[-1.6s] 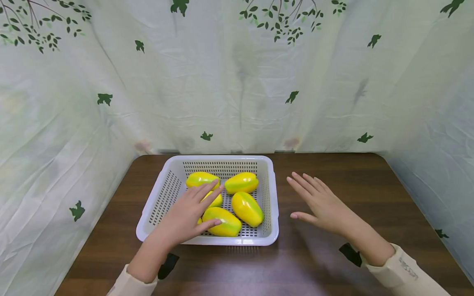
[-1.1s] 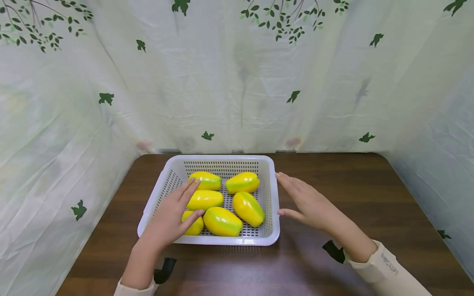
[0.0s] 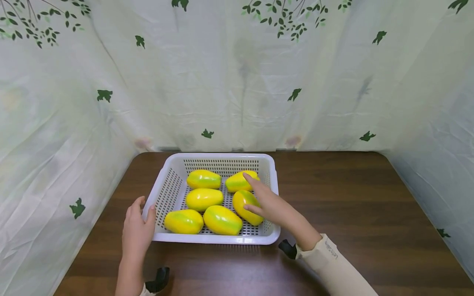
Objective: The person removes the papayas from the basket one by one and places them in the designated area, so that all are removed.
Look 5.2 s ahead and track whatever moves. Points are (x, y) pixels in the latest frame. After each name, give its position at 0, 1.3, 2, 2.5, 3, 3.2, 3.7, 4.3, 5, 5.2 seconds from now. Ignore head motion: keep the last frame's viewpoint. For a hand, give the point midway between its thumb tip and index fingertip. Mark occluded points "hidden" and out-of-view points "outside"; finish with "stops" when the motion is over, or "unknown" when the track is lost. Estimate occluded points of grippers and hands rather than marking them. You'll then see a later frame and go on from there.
yellow-green papaya: (247, 207) (241, 207) (233, 196) (234, 185) (250, 178) (261, 175) (287, 174) (290, 189) (291, 191) (293, 191)
right hand: (237, 190) (228, 204) (225, 191) (228, 182) (247, 177) (259, 175) (286, 173) (288, 184) stops

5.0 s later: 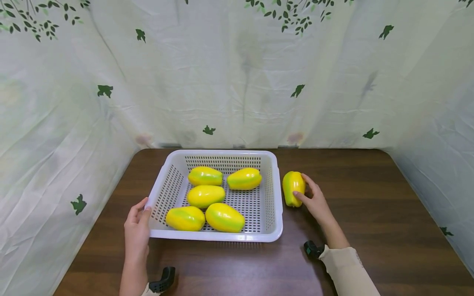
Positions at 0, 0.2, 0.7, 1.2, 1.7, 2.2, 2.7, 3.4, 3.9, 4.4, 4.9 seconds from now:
yellow-green papaya: (244, 179) (244, 179) (244, 179) (244, 179) (244, 179) (244, 179) (244, 179) (237, 183) (237, 185) (236, 183) (232, 173)
right hand: (291, 182) (292, 181) (296, 176) (291, 159) (265, 151) (235, 152) (232, 155) (228, 176) (227, 181) (226, 179) (226, 171)

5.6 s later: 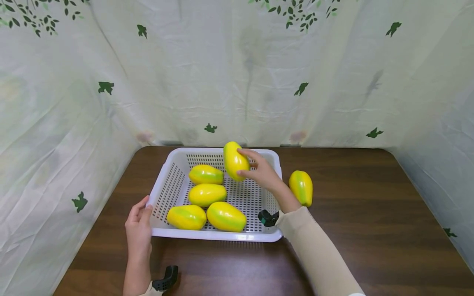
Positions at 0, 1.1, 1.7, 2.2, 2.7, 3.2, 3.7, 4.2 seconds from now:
yellow-green papaya: (236, 161) (266, 150) (298, 161) (319, 175) (325, 189) stops
right hand: (230, 160) (261, 152) (295, 162) (316, 175) (321, 187) (320, 190) (320, 187) (319, 178)

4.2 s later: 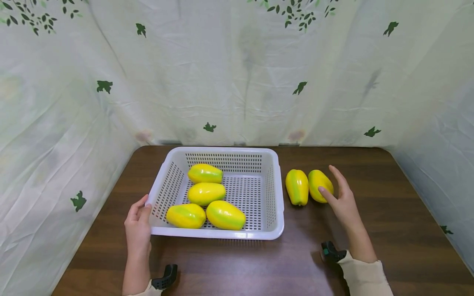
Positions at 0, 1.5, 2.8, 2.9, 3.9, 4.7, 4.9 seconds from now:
yellow-green papaya: (226, 215) (226, 215) (225, 215) (225, 215) (220, 196) (233, 180) (242, 178)
right hand: (318, 176) (222, 192) (219, 209) (219, 209) (219, 192) (235, 179) (245, 176)

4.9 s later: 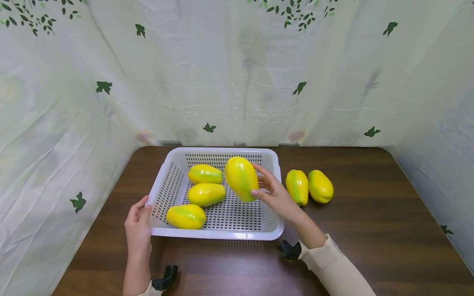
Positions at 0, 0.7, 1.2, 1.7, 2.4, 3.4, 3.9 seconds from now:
yellow-green papaya: (242, 178) (293, 170) (340, 170) (350, 183) (343, 191) stops
right hand: (245, 177) (297, 172) (343, 173) (353, 183) (345, 187) (348, 185) (348, 178)

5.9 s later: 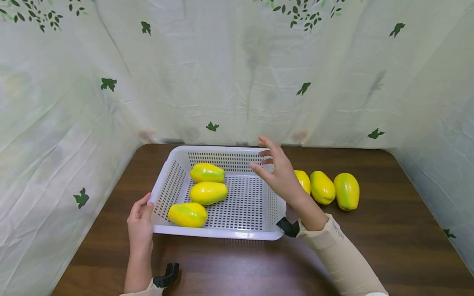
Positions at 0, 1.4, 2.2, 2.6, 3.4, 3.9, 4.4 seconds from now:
yellow-green papaya: (208, 192) (208, 192) (208, 194) (206, 187) (205, 168) (214, 161) (234, 154)
right hand: (247, 151) (198, 178) (200, 189) (200, 183) (205, 164) (214, 158) (236, 152)

